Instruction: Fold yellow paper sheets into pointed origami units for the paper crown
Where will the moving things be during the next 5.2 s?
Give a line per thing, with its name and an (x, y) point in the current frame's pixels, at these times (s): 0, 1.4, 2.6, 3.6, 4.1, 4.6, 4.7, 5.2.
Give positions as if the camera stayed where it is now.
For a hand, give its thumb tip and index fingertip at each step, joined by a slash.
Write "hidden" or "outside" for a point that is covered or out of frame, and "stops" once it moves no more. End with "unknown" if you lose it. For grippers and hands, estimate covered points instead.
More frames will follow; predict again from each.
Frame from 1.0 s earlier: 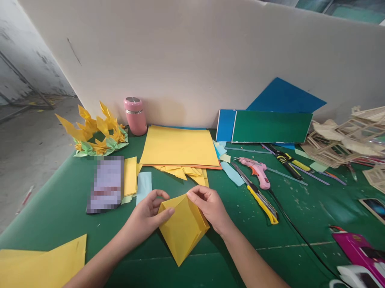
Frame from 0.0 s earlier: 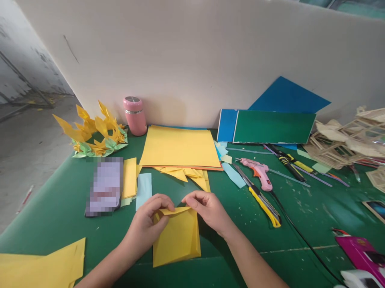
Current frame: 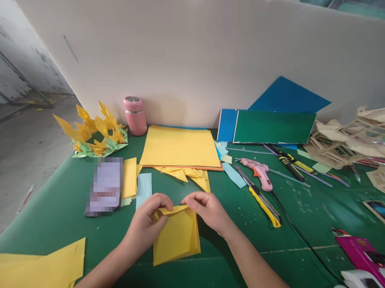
yellow origami sheet: (177, 235) (175, 206) (177, 215) (180, 216) (179, 216) (176, 217) stops
left hand: (163, 213)/(170, 213) (159, 199)/(158, 199) (166, 213)/(171, 215) (179, 226)/(175, 198) (170, 219)/(179, 201) (175, 258)/(178, 202) (174, 250)/(178, 205) (171, 253)/(176, 217)
right hand: (183, 200)/(182, 206) (188, 199)/(186, 205) (197, 213)/(184, 217) (201, 215)/(195, 220) (195, 212)/(190, 216) (174, 246)/(181, 211) (178, 239)/(182, 212) (184, 228)/(179, 221)

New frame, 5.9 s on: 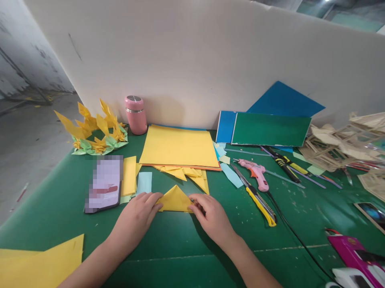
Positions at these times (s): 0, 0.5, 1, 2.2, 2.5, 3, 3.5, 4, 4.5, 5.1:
left hand: (159, 200)/(162, 200) (161, 202)/(158, 207) (161, 204)/(160, 210) (144, 206)/(167, 208) (157, 209)/(166, 210) (154, 235)/(174, 218) (151, 218)/(155, 229) (164, 203)/(165, 204) (166, 201)/(174, 193) (167, 203)/(171, 211)
right hand: (192, 203)/(186, 203) (192, 206)/(189, 209) (193, 206)/(189, 210) (201, 209)/(190, 206) (195, 211)/(186, 209) (184, 222)/(173, 215) (194, 212)/(189, 216) (185, 204)/(182, 195) (186, 203)/(182, 199) (187, 203)/(181, 209)

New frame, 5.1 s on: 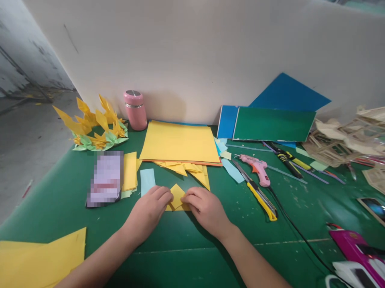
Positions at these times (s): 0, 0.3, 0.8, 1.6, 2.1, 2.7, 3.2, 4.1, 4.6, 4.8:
left hand: (168, 198)/(171, 205) (166, 201)/(172, 206) (171, 194)/(173, 196) (167, 202)/(172, 207) (169, 194)/(170, 197) (164, 199)/(170, 205) (164, 204)/(170, 209) (159, 223)/(177, 205) (156, 221)/(176, 206) (162, 212)/(179, 213)
right hand: (188, 198)/(181, 204) (187, 199)/(181, 203) (184, 194)/(182, 198) (185, 199)/(181, 202) (185, 193)/(181, 196) (188, 196)/(183, 202) (188, 199)/(182, 205) (185, 204)/(174, 197) (198, 202)/(184, 197) (178, 214)/(172, 203)

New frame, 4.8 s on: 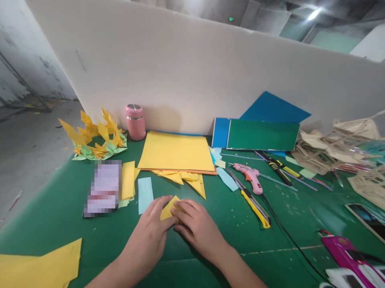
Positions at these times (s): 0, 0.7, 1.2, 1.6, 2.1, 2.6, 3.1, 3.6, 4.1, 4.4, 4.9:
yellow origami sheet: (170, 208) (219, 185) (206, 202) (198, 192) (207, 185) hidden hidden hidden hidden hidden hidden
pile of folded yellow units: (182, 178) (182, 178) (170, 173) (169, 174) (187, 177) (178, 179) (181, 186) (185, 184) (190, 182) (190, 184) (192, 179)
left hand: (160, 221)/(176, 222) (176, 182)/(185, 174) (199, 182)/(205, 184) (200, 174)/(204, 172) (171, 178)/(181, 170) (166, 175)/(172, 169) (163, 200)/(177, 191) (172, 192)/(183, 181) (175, 185)/(180, 179) (172, 171)/(177, 166) (166, 166)/(171, 169)
right hand: (176, 224)/(169, 213) (231, 191)/(221, 184) (221, 200)/(211, 198) (201, 199)/(197, 199) (215, 187)/(206, 184) (188, 183)/(182, 172) (188, 192)/(185, 181) (192, 189)/(185, 184) (187, 189)/(180, 181) stops

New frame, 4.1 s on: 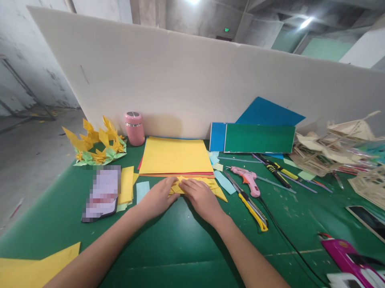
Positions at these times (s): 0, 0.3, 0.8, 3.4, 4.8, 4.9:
pile of folded yellow units: (188, 186) (188, 187) (189, 183) (203, 185) stops
bunch of long yellow paper strips: (36, 270) (36, 270) (36, 270) (101, 249) (92, 260) (94, 262)
light blue paper rectangle: (143, 190) (143, 190) (143, 190) (143, 190) (134, 196) (132, 196)
left hand: (173, 189)/(178, 182) (171, 175)/(175, 170) (164, 170)/(169, 173) (111, 258)/(110, 235) (81, 274)/(74, 246) unknown
right hand: (185, 192)/(178, 185) (186, 191)/(177, 185) (185, 189)/(178, 183) (183, 213)/(173, 202) (138, 225)/(137, 206) (137, 226)/(136, 206)

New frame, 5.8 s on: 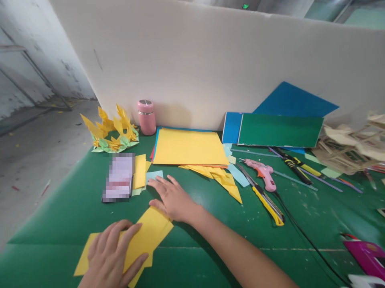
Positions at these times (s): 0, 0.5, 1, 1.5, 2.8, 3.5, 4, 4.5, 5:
bunch of long yellow paper strips: (134, 243) (174, 209) (175, 215) (178, 220) (187, 199) (181, 202) (191, 228) (187, 218) (184, 221)
left hand: (142, 248)/(139, 228) (177, 208)/(175, 199) (170, 232)/(168, 198) (169, 233)/(169, 208) (174, 197)/(171, 189) (172, 204)/(169, 195) (177, 205)/(176, 193) (177, 195)/(177, 185) (176, 192)/(177, 193)
right hand: (149, 203)/(147, 185) (181, 216)/(177, 191) (187, 211)/(184, 189) (184, 222)/(186, 210) (212, 187)/(207, 176) (196, 199)/(188, 195) (191, 205)/(190, 200) (190, 192)/(192, 197) (190, 192)/(188, 190)

